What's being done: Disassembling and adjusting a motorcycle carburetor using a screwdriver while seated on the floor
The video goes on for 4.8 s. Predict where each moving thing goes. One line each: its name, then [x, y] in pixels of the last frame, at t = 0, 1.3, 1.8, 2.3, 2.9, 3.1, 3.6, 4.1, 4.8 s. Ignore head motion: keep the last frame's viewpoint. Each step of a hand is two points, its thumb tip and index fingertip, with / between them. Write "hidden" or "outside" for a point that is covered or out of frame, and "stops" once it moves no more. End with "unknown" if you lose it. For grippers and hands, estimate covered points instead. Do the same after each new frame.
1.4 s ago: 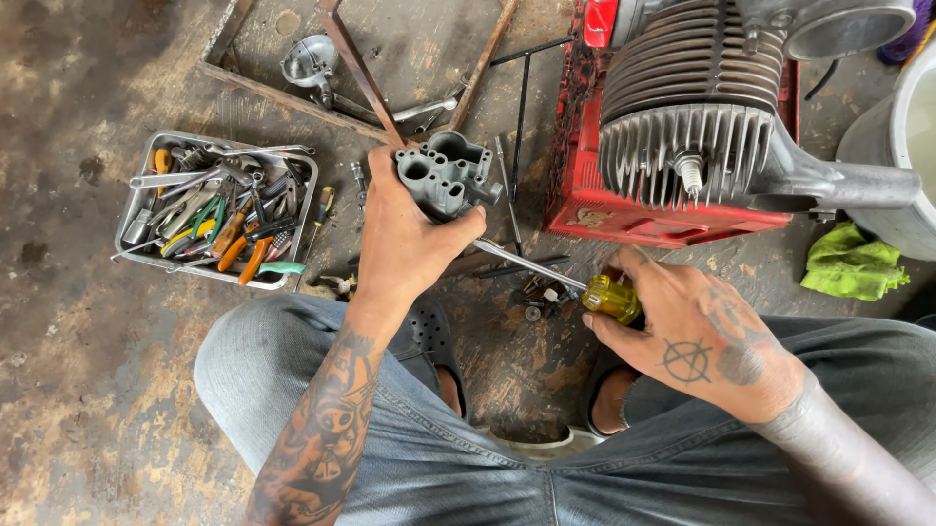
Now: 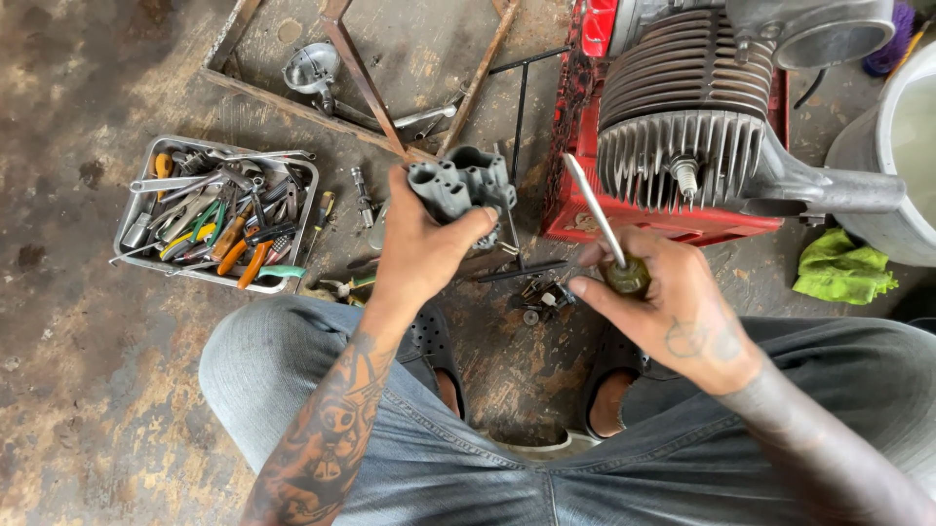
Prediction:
grey metal carburetor body: [462, 190] [506, 236] [510, 238] [514, 244] [520, 244] [521, 245] [522, 239] stops
large screwdriver with translucent yellow and black handle: [619, 260] [540, 294] [546, 293] [548, 291] [557, 288] [557, 290] [567, 283] stops
left hand: [487, 222]/[439, 181] [526, 255]/[487, 231] [529, 245]/[492, 231] [536, 250]/[479, 228] [538, 255]/[502, 244] [548, 248]/[496, 238] [537, 232]/[496, 239] [537, 226]/[502, 237] [538, 232]/[504, 241]
right hand: [585, 291]/[589, 271] [529, 287]/[524, 266] [539, 285]/[528, 267] [538, 294]/[540, 273] [551, 293]/[550, 273] [553, 294]/[550, 273] [558, 285]/[556, 265] [554, 275]/[550, 263] [556, 278]/[560, 267]

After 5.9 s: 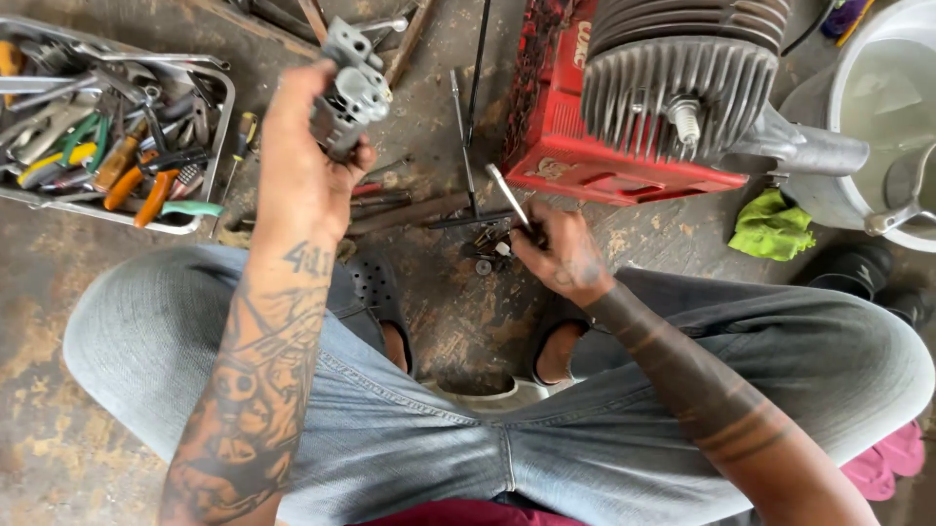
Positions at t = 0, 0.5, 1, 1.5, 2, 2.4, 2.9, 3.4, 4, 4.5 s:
grey metal carburetor body: [348, 88] [344, 103] [330, 119] [310, 138] [361, 151] [377, 149] [430, 147] [421, 134] [416, 131] [438, 137]
large screwdriver with translucent yellow and black handle: [528, 225] [524, 216] [521, 212] [541, 212] [565, 211] [586, 211] stops
carburetor top cover with spring and rod: [364, 95] [368, 113] [349, 135] [330, 140] [391, 152] [431, 178] [484, 200] [542, 210] [546, 215] [535, 224]
left hand: [319, 76]/[346, 78] [322, 93]/[352, 104] [300, 111]/[325, 118] [291, 98]/[310, 132] [352, 120]/[357, 147] [390, 136]/[363, 138] [481, 156]/[424, 147] [474, 156]/[411, 131] [467, 158]/[395, 125] [479, 178]/[402, 127]
right hand: [515, 236]/[517, 234] [499, 225]/[501, 226] [520, 221]/[517, 208] [561, 229]/[573, 211] [426, 224]/[454, 208] [511, 163]/[513, 108] [470, 225]/[480, 174] [513, 227]/[525, 185] [516, 233]/[528, 189] [500, 233]/[504, 193]

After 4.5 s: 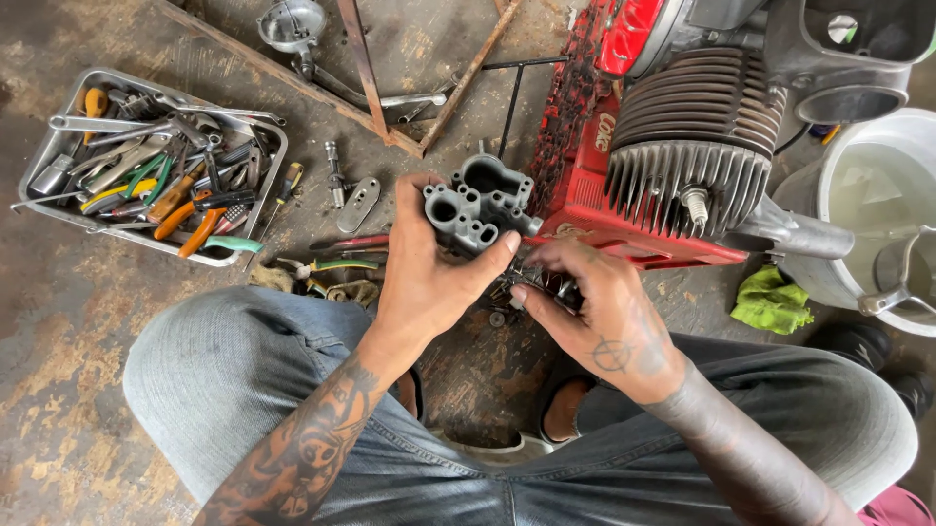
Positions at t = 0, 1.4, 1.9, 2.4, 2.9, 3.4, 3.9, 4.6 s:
grey metal carburetor body: [480, 205] [425, 183] [439, 188] [450, 193] [458, 221] [439, 200] [413, 175] [383, 141]
large screwdriver with translucent yellow and black handle: [590, 272] [590, 272] [590, 272] [590, 272] [590, 272] [589, 276] [585, 284] [534, 297]
small grey metal throttle slide: hidden [448, 218] [461, 222] [472, 231] [464, 248] [456, 219] [431, 179] [427, 137]
left hand: [512, 243]/[449, 193] [431, 193]/[410, 171] [446, 193]/[424, 178] [459, 198]/[427, 185] [432, 180]/[442, 203] [408, 182]/[424, 186] [378, 162]/[400, 165] [349, 151]/[382, 133]
right hand: [525, 292]/[532, 257] [588, 286]/[591, 282] [569, 284]/[561, 265] [519, 272]/[520, 275] [589, 300]/[595, 299] [603, 295]/[599, 279] [601, 299]/[605, 301] [573, 329]/[568, 279]

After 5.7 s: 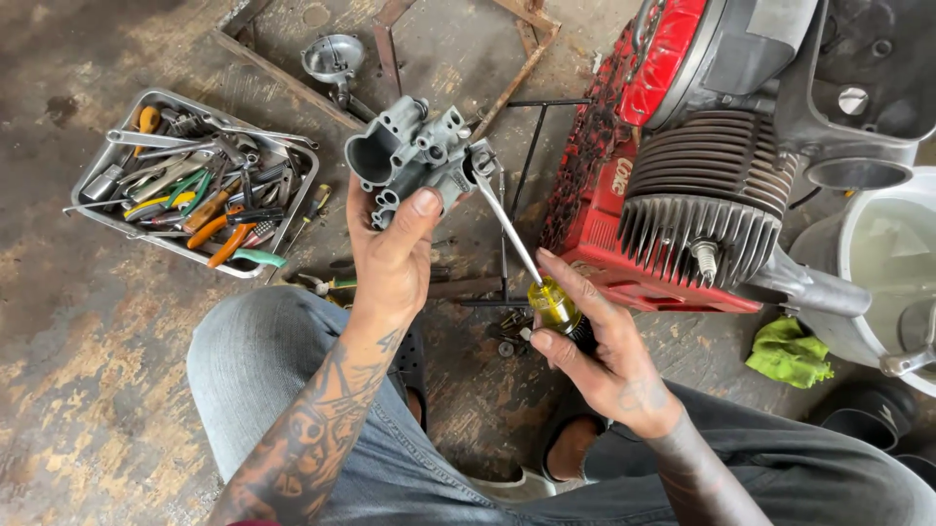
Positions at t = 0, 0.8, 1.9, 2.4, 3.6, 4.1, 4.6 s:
grey metal carburetor body: [414, 158] [427, 162] [465, 191] [470, 195] [401, 157] [445, 225] [460, 210]
large screwdriver with translucent yellow and black handle: [546, 295] [518, 290] [579, 280] [576, 286] [516, 347] [513, 327] [521, 365]
small grey metal throttle slide: [481, 161] [494, 155] [539, 190] [553, 191] hidden hidden hidden
left hand: [431, 205]/[397, 144] [435, 193]/[423, 158] [489, 232]/[457, 158] [475, 220]/[471, 180] [421, 170]/[394, 137] [458, 235]/[443, 212] [476, 189]/[455, 199]
right hand: [538, 343]/[541, 261] [521, 328]/[530, 251] [576, 320]/[558, 246] [575, 333]/[561, 263] [519, 356]/[519, 350] [511, 344]/[511, 325] [532, 356]/[540, 362]

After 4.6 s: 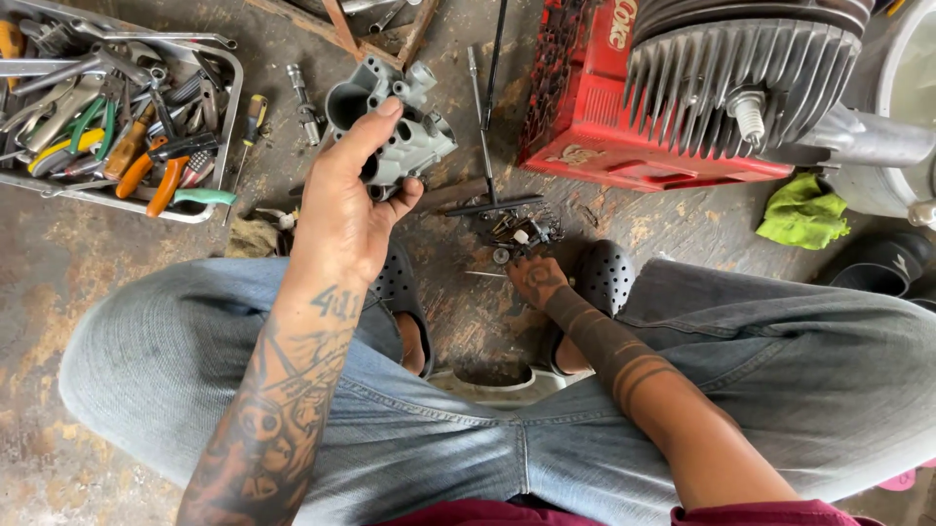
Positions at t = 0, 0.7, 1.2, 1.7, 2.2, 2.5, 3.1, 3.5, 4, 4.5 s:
grey metal carburetor body: [390, 123] [473, 159] [517, 134] [504, 151] [497, 247] [497, 271] [491, 270] [470, 253] [470, 253] [481, 255]
slim screwdriver with black and pale yellow handle: [253, 121] [253, 121] [253, 121] [253, 121] [253, 121] [253, 121] [253, 121] [289, 121] [449, 147] [532, 205]
left hand: [401, 88]/[383, 107] [477, 161]/[450, 112] [490, 168]/[450, 57] [454, 190]/[421, 72] [112, 307]/[87, 286] [298, 257]/[267, 247] [301, 194]/[297, 192] [294, 193]/[298, 180] [445, 217]/[443, 187] [467, 272]/[480, 235]
right hand: [523, 264]/[532, 268] [510, 130]/[484, 128] [551, 113]/[513, 91] [543, 111]/[502, 126] [515, 236]/[516, 229] [508, 266]/[513, 253] [500, 263]/[517, 257] [498, 241]/[502, 221] [493, 187]/[496, 163] [565, 229]/[576, 216]

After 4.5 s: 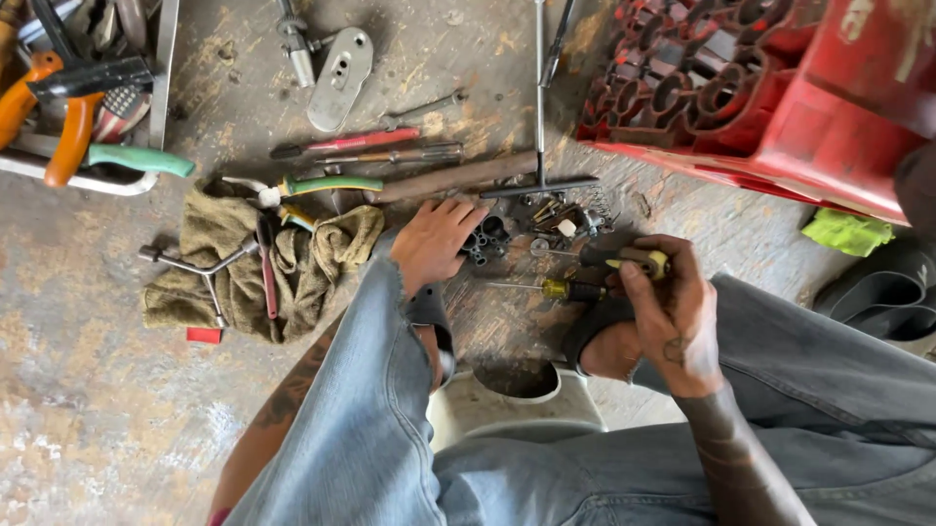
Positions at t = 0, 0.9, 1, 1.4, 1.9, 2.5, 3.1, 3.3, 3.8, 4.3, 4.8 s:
slim screwdriver with black and pale yellow handle: [626, 260] [591, 274] [587, 274] [575, 264] [548, 260] [515, 261] [510, 260] [518, 259] [522, 261] stops
right hand: [631, 265]/[643, 244] [605, 287]/[612, 265] [603, 288]/[610, 267] [592, 277]/[597, 259] [569, 278]/[573, 249] [554, 331]/[530, 265] [554, 332]/[521, 274] [534, 289]/[527, 262] [556, 293]/[544, 271] [553, 284]/[558, 269] [553, 294]/[556, 268]

